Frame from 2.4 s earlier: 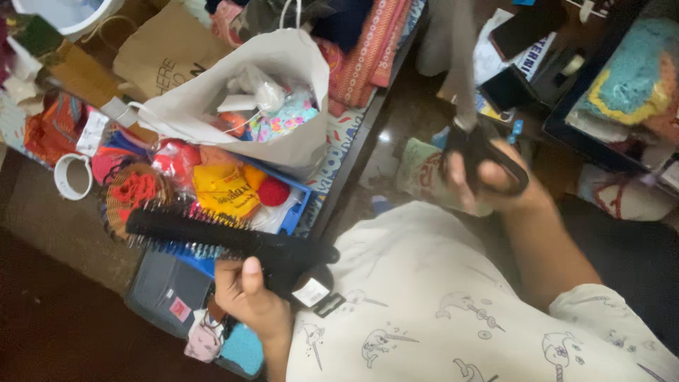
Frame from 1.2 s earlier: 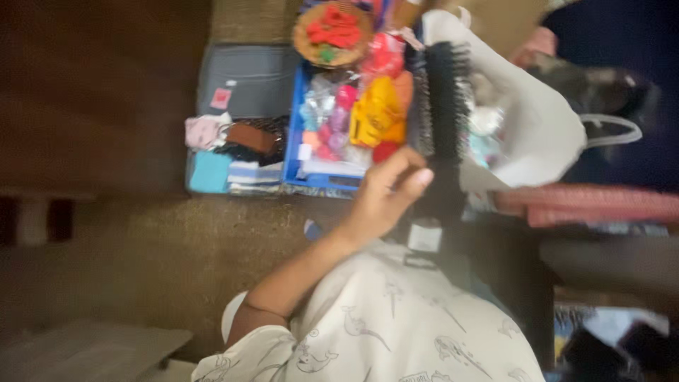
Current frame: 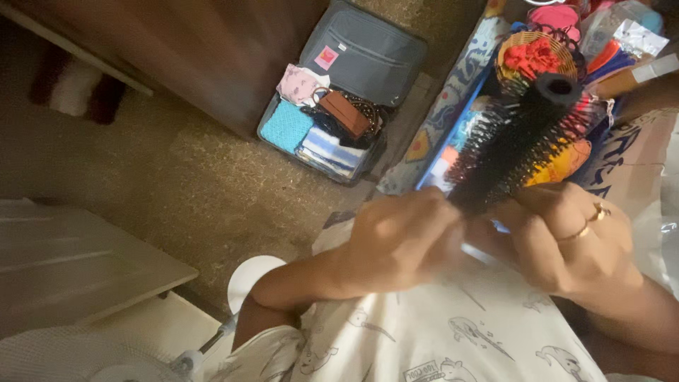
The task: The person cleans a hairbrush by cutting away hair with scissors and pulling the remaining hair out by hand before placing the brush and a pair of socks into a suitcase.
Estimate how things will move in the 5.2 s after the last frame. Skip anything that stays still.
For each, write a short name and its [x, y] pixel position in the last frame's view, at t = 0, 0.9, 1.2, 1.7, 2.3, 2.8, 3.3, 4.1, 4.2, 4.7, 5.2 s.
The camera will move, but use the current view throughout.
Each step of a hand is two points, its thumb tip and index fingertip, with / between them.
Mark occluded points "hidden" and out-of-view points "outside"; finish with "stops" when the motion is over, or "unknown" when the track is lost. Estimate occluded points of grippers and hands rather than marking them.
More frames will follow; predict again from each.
black round hairbrush: [493, 170] [428, 127] [405, 137] [409, 149] [431, 155] [414, 142] [409, 154] [424, 160] [419, 161] [410, 161] [406, 160]
black and green packaging tag: [477, 246] [400, 217] [407, 227] [408, 240] [411, 246] [401, 224] [392, 234] [413, 251] [414, 254] [409, 258] [406, 257]
left hand: [454, 226]/[450, 223] [418, 201]/[413, 161] [404, 182]/[404, 153] [401, 201]/[399, 165] [411, 195]/[416, 175] [405, 182]/[402, 158] [393, 188]/[394, 166] [404, 219]/[399, 200] [403, 211]/[399, 196] [393, 196]/[396, 185] [390, 218]/[391, 185]
right hand: [486, 210]/[502, 200] [450, 179]/[452, 157] [436, 184]/[440, 155] [432, 197]/[435, 175] [441, 208]/[446, 183] [433, 201]/[436, 166] [431, 207]/[425, 184] [445, 222]/[441, 203] [441, 215]/[443, 203] [438, 218]/[442, 205] [426, 216]/[432, 200]

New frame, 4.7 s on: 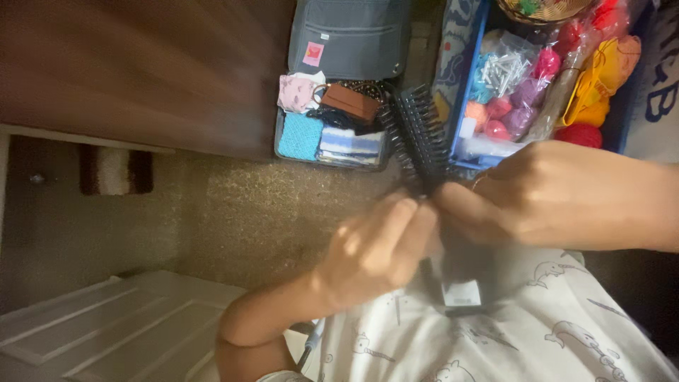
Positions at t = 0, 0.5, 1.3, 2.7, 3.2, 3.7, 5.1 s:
black round hairbrush: [429, 170] [424, 167] [428, 147] [425, 132] [435, 139] [434, 144] [491, 213]
black and green packaging tag: [463, 276] [459, 273] [454, 216] hidden [457, 228] hidden [522, 274]
left hand: [422, 214]/[421, 203] [428, 234]/[417, 202] [436, 210]/[399, 168] [430, 189]/[403, 149] [430, 196]/[423, 157] [431, 196]/[407, 160] [440, 235]/[455, 214]
right hand: [480, 219]/[480, 206] [466, 219]/[467, 201] [471, 185]/[481, 161] [453, 167]/[466, 152] [466, 163]/[466, 148] [455, 234]/[442, 163] [516, 268]/[491, 262]

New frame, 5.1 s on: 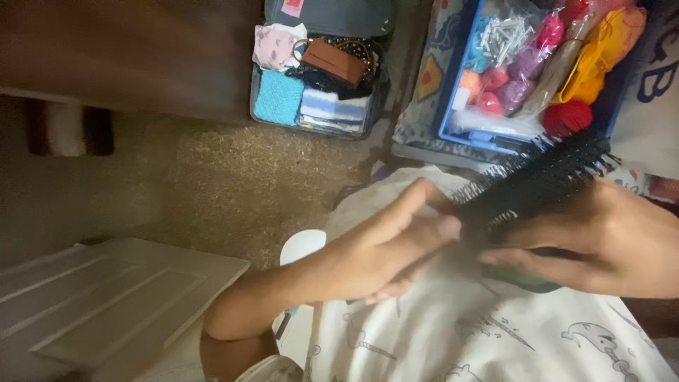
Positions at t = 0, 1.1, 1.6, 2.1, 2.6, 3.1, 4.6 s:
black round hairbrush: [499, 207] [478, 189] [473, 185] [473, 182] [467, 170] [460, 116] [366, 158]
black and green packaging tag: [522, 271] [516, 276] [517, 262] [519, 258] [514, 249] hidden hidden
left hand: [447, 235]/[461, 207] [447, 214]/[448, 214] [446, 212]/[446, 213] [448, 206]/[447, 207] [446, 196]/[445, 196] [430, 166]/[421, 138] [379, 207]/[397, 169]
right hand: [517, 263]/[490, 256] [481, 247]/[486, 252] [479, 229]/[472, 228] [476, 223]/[471, 228] [473, 212]/[470, 219] [503, 183]/[477, 156] [404, 228]/[406, 177]

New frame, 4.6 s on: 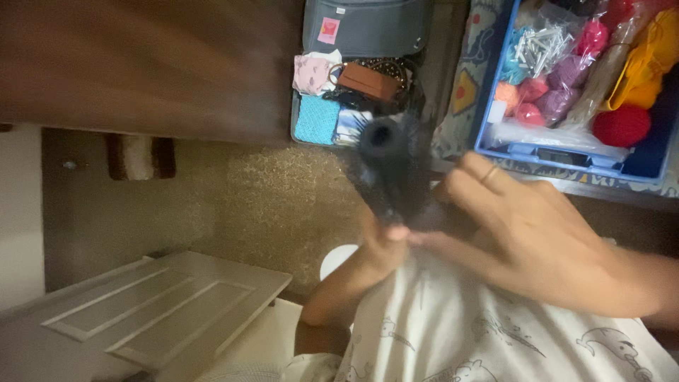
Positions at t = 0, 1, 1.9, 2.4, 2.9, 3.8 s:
black round hairbrush: [390, 180] [450, 137] [468, 136] [466, 124] [489, 125] [617, 154]
black and green packaging tag: hidden [504, 262] [502, 248] [536, 221] [546, 215] [595, 247]
left hand: [403, 225]/[423, 188] [417, 180]/[434, 154] [433, 176]/[445, 157] [427, 157]/[459, 156] [427, 171]/[456, 157] [575, 197]/[574, 171]
right hand: [427, 246]/[429, 197] [456, 201]/[478, 220] [476, 212]/[489, 222] [488, 165]/[487, 190] [503, 168]/[492, 190] [575, 216]/[546, 199]

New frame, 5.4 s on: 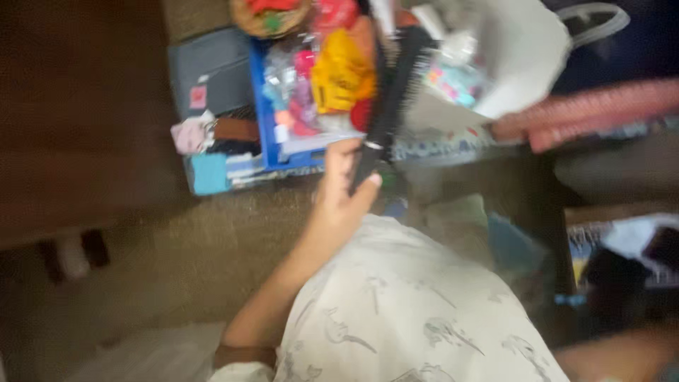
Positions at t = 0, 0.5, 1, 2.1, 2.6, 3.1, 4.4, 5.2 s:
black round hairbrush: [389, 111] [308, 85] [92, 78] outside [3, 139] [12, 166] [55, 79] [33, 135]
black-handled scissors: hidden [501, 253] [289, 214] [189, 189] [195, 199] [216, 191] [233, 154] [242, 178]
black and green packaging tag: [390, 186] [335, 185] hidden hidden [30, 196] hidden hidden [67, 185]
left hand: [376, 177]/[361, 141] [317, 151]/[302, 124] [130, 149]/[91, 122] [18, 192]/outside [38, 195]/[1, 169] [51, 218]/[13, 200] [120, 211]/[115, 156] [83, 210]/[41, 152]

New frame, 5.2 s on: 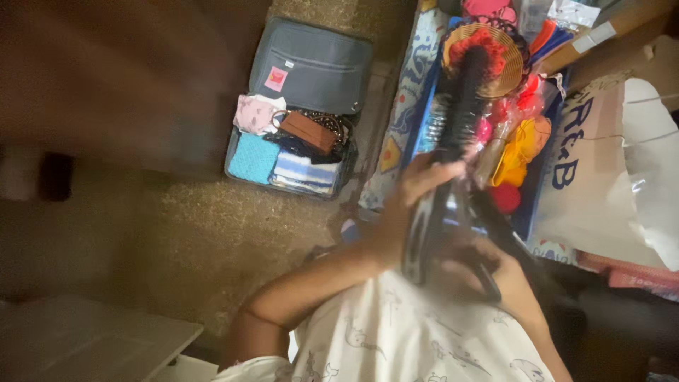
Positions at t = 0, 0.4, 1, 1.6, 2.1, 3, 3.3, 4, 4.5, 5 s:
black round hairbrush: [454, 143] [463, 145] [367, 69] [428, 102] [445, 113] [469, 91] [447, 96] [443, 141] [452, 154] [431, 159]
black-handled scissors: [465, 233] [473, 244] [491, 255] [473, 249] [461, 239] [463, 218] [462, 220] [444, 198] [445, 203] [464, 211]
black and green packaging tag: [499, 228] [493, 249] [431, 167] hidden hidden hidden hidden [454, 178] [447, 177] [442, 177]
left hand: [469, 253]/[466, 170] [479, 214]/[479, 195] [385, 133]/[402, 116] [412, 165]/[427, 165] [415, 176]/[424, 190] [419, 243]/[426, 236] [485, 288]/[488, 266] [460, 224]/[455, 227] [457, 222]/[448, 229] [458, 218]/[449, 231]
right hand: [450, 271]/[450, 244] [454, 267]/[455, 242] [488, 295]/[507, 264] [449, 286]/[446, 250] [444, 280]/[445, 257] [448, 254]/[446, 246] [453, 260]/[453, 254] [420, 234]/[427, 230] [438, 211]/[432, 226] [446, 235]/[447, 235]

